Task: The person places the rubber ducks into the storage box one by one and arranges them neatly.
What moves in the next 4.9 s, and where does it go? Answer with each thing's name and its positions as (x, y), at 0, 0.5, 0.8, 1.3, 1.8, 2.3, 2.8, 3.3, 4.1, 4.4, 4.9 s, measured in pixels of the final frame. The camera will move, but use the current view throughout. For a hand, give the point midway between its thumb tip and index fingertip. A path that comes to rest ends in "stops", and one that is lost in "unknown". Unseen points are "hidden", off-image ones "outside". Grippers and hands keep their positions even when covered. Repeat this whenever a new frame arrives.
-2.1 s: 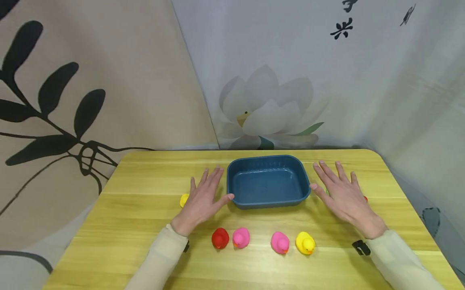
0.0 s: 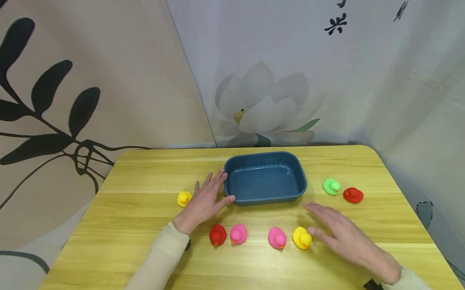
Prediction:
yellow rubber duck: (302, 238) (302, 238) (302, 238) (301, 238) (299, 236) (291, 224) (276, 211) (264, 196) (256, 175) (253, 170) (247, 164)
right hand: (300, 216) (297, 230) (295, 235) (296, 241) (295, 240) (288, 228) (274, 215) (263, 199) (252, 175) (248, 170) (241, 164)

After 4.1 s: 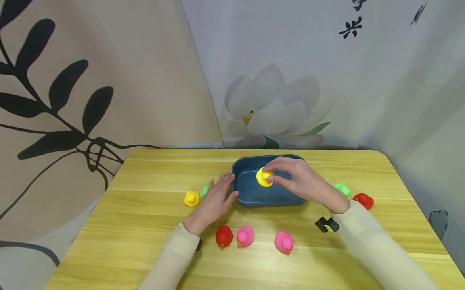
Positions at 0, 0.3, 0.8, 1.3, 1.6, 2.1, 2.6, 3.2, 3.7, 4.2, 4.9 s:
yellow rubber duck: (265, 177) (262, 172) (256, 166) (254, 162) (252, 164) (249, 172) (247, 176) stops
right hand: (261, 178) (257, 172) (250, 165) (247, 160) (245, 162) (243, 170) (240, 173) (239, 176) (239, 172) (245, 160) (254, 169)

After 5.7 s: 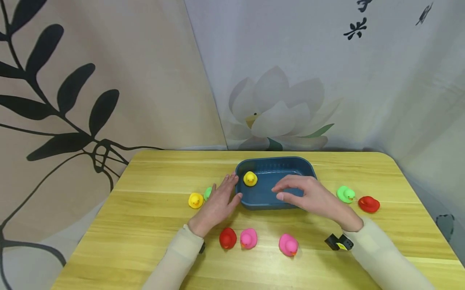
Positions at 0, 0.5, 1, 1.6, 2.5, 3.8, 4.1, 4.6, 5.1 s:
pink rubber duck: (288, 245) (288, 245) (288, 245) (288, 245) (289, 245) (281, 225) (280, 212) (277, 198) (276, 187)
right hand: (271, 195) (276, 212) (281, 231) (284, 244) (286, 251) (277, 228) (278, 216) (276, 200) (273, 188)

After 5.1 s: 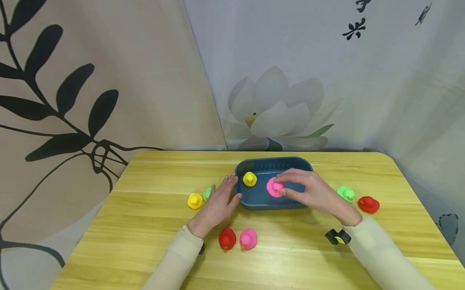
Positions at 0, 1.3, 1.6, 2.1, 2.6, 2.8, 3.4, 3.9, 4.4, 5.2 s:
pink rubber duck: (275, 187) (269, 173) (268, 171) (265, 172) (265, 174) (265, 175) (264, 178) stops
right hand: (273, 188) (264, 171) (262, 168) (259, 169) (258, 171) (258, 172) (258, 176) (258, 176) (259, 170) (266, 169)

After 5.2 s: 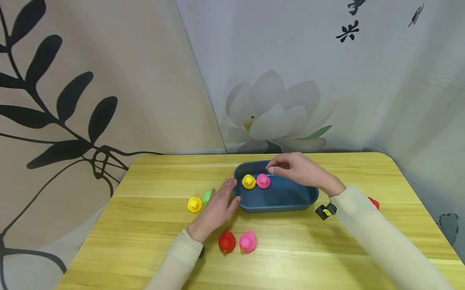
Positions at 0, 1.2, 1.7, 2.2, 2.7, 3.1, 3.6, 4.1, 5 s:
right hand: (263, 171) (303, 184) (324, 186) (338, 189) (343, 190) (341, 191) (341, 194) (342, 194) (339, 190)

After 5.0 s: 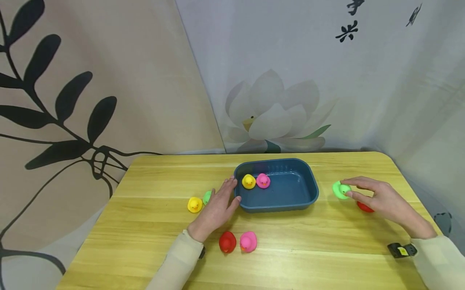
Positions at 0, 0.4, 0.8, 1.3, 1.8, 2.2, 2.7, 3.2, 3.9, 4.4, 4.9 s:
green rubber duck: (341, 190) (337, 189) (331, 187) (322, 185) (314, 183) (308, 180) (301, 178) (294, 176) (288, 174) (284, 175) (281, 175)
right hand: (338, 189) (334, 187) (329, 186) (320, 183) (312, 180) (306, 178) (299, 177) (293, 176) (286, 172) (282, 172) (279, 172)

